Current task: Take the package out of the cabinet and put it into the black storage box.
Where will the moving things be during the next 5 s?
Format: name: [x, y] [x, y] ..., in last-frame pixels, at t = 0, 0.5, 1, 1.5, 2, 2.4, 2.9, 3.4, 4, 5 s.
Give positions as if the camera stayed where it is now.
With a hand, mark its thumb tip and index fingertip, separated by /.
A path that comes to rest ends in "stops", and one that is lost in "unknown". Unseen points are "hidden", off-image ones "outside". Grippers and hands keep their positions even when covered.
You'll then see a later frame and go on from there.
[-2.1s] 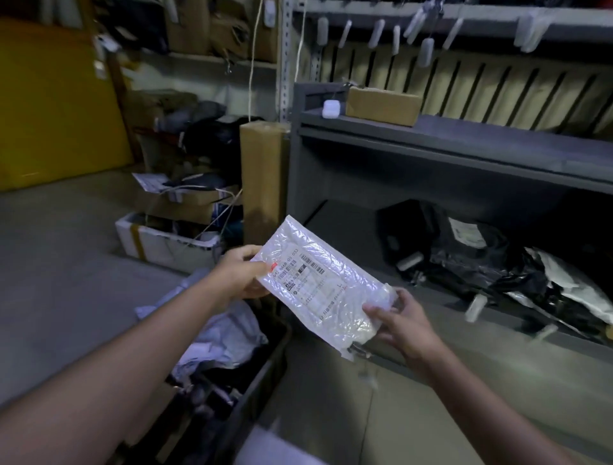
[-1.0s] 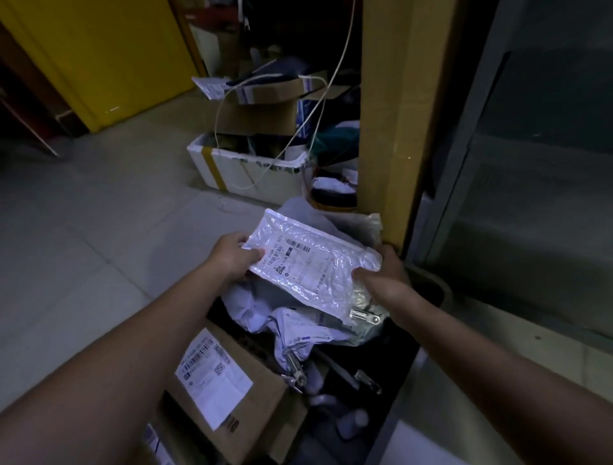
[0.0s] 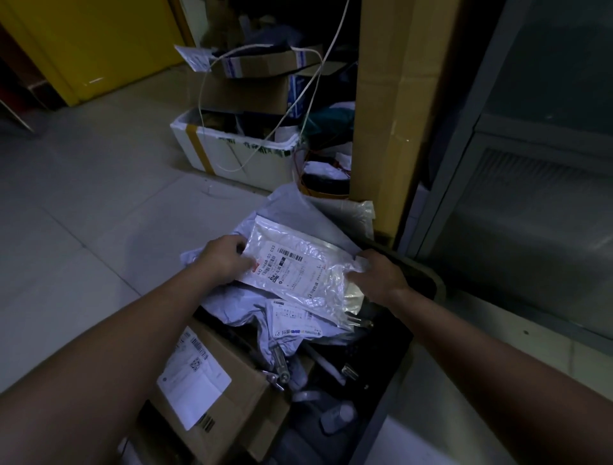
crinkled silvery-white plastic mailer: [299, 270] [329, 312] stops
left hand: [254, 262]/[250, 253] [299, 204]/[290, 189] outside outside outside outside unknown
right hand: [344, 273]/[353, 259] [491, 226]/[500, 246] unknown

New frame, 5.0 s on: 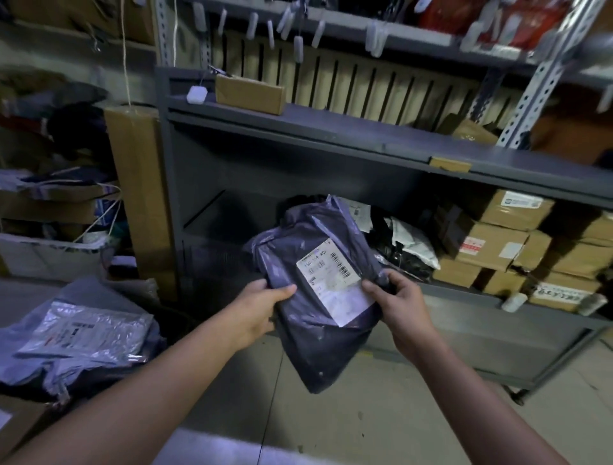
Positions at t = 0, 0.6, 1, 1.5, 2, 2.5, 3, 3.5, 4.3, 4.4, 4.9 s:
large dark gray poly bag package: [318, 288] [325, 280] [329, 284] [307, 331] [297, 290] [315, 304] [315, 332] [317, 362] [308, 303] [304, 302] [199, 277]
left hand: [298, 289]/[295, 287] [290, 280]/[295, 261] [289, 283]/[294, 268] [282, 279]/[284, 286] [278, 282]/[288, 267] [268, 289]/[284, 267] [247, 249]/[268, 256] [291, 316]/[286, 328] [265, 279]/[267, 277] [258, 281]/[257, 274] [140, 255]/[142, 248]
right hand: [360, 283]/[364, 285] [386, 276]/[364, 306] [367, 290]/[341, 309] [353, 315]/[351, 303] [360, 291]/[355, 306] [346, 315]/[342, 303] [360, 317]/[346, 294] [364, 332]/[346, 309] [346, 301]/[352, 290] [340, 298]/[345, 285] [228, 263]/[233, 252]

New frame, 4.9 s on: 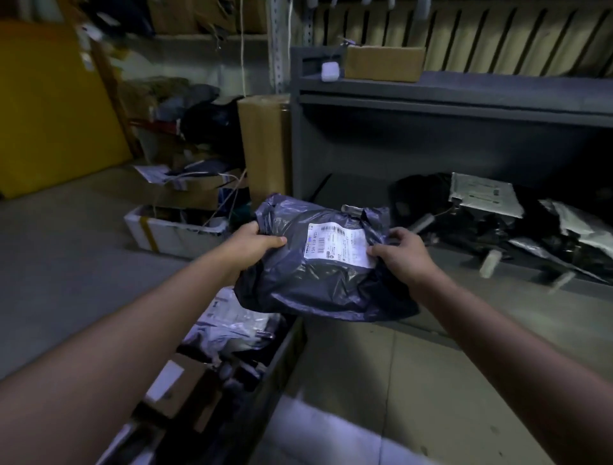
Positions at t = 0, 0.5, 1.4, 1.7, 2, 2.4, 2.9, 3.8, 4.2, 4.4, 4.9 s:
large dark gray poly bag package: [324, 264] [230, 288] [222, 306] [219, 304] [229, 301] stops
white bubble envelope with binder clip: [486, 195] [486, 195] [486, 195] [486, 195] [486, 195] [486, 195] [486, 195] [483, 185] [493, 187] [503, 212] [505, 263]
left hand: [286, 240]/[285, 234] [201, 273]/[202, 265] [201, 294]/[193, 284] [193, 294]/[181, 282] [213, 284]/[206, 283] [305, 250]/[305, 248] [443, 218]/[434, 214] [463, 193]/[455, 187] [470, 205]/[454, 189] [472, 231]/[471, 216] [462, 271]/[469, 265]
right hand: [369, 252]/[374, 240] [264, 279]/[269, 272] [248, 305]/[258, 303] [246, 302]/[256, 304] [269, 288]/[272, 291] [363, 259]/[362, 259] [549, 238]/[549, 244] [499, 198]/[504, 201] [519, 212]/[520, 209] [533, 240]/[533, 238] [543, 295]/[542, 294]

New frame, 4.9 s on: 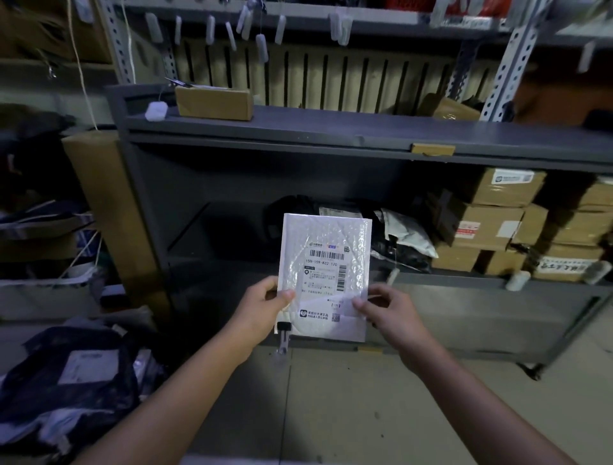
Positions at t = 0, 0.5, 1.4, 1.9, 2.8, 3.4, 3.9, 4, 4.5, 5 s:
white bubble envelope with binder clip: [325, 277] [324, 273] [313, 330] [307, 316] [311, 296] [313, 305] [306, 294] [306, 282] [279, 283] [170, 274]
left hand: [292, 291]/[298, 284] [288, 293]/[295, 284] [286, 290]/[292, 282] [313, 290]/[317, 279] [273, 310]/[277, 320] [280, 285]/[287, 285] [271, 271]/[248, 235] [274, 288]/[246, 257] [246, 288]/[247, 264] [134, 287]/[132, 272]
right hand: [354, 299]/[354, 298] [356, 298]/[356, 298] [354, 316]/[351, 307] [361, 268]/[344, 295] [358, 295]/[351, 287] [347, 289]/[349, 262] [342, 291]/[338, 290] [345, 285]/[342, 284] [314, 288]/[312, 272] [210, 273]/[202, 253]

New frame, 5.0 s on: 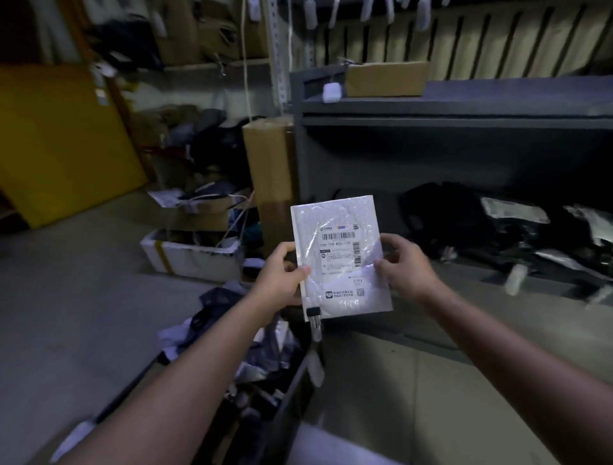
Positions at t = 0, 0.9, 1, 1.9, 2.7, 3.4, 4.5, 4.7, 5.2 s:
white bubble envelope with binder clip: [341, 257] [225, 307] [224, 313] [218, 323] stops
small dark gray poly bag package: [510, 217] [510, 217] [510, 217] [510, 217] [510, 217] [505, 205] [524, 283] [521, 297] [533, 295]
left hand: [307, 265]/[305, 250] [209, 323]/[201, 318] [209, 329]/[201, 323] [195, 327]/[188, 327] [437, 211]/[426, 205] [496, 194]/[475, 204] [488, 287]/[493, 278] [478, 299]/[485, 290] [492, 294]/[500, 285]
right hand: [376, 260]/[368, 239] [244, 294]/[236, 278] [243, 299]/[235, 285] [254, 293]/[258, 294] [517, 206]/[521, 215] [508, 207]/[515, 203] [570, 295]/[574, 294] [571, 306]/[579, 304] [587, 308]/[585, 299]

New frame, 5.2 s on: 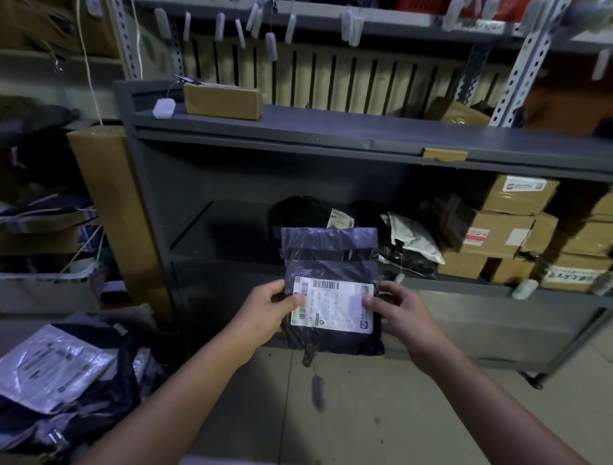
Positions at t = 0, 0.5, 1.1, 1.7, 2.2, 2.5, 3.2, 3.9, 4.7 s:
small dark gray poly bag package: [331, 291] [320, 291] [324, 290] [315, 345] [329, 347] [341, 345] [313, 318] [292, 335] [272, 274]
left hand: [302, 295]/[308, 286] [290, 294]/[298, 285] [305, 312]/[306, 301] [298, 311]/[284, 269] [325, 304]/[328, 267] [323, 309]/[326, 286] [298, 313]/[301, 297] [295, 301]/[296, 274] [252, 290]/[254, 281]
right hand: [362, 296]/[361, 290] [351, 296]/[352, 288] [360, 307]/[357, 300] [372, 334]/[346, 324] [342, 285]/[326, 297] [352, 307]/[343, 305] [379, 283]/[366, 281] [337, 328]/[341, 330] [315, 297]/[318, 279]

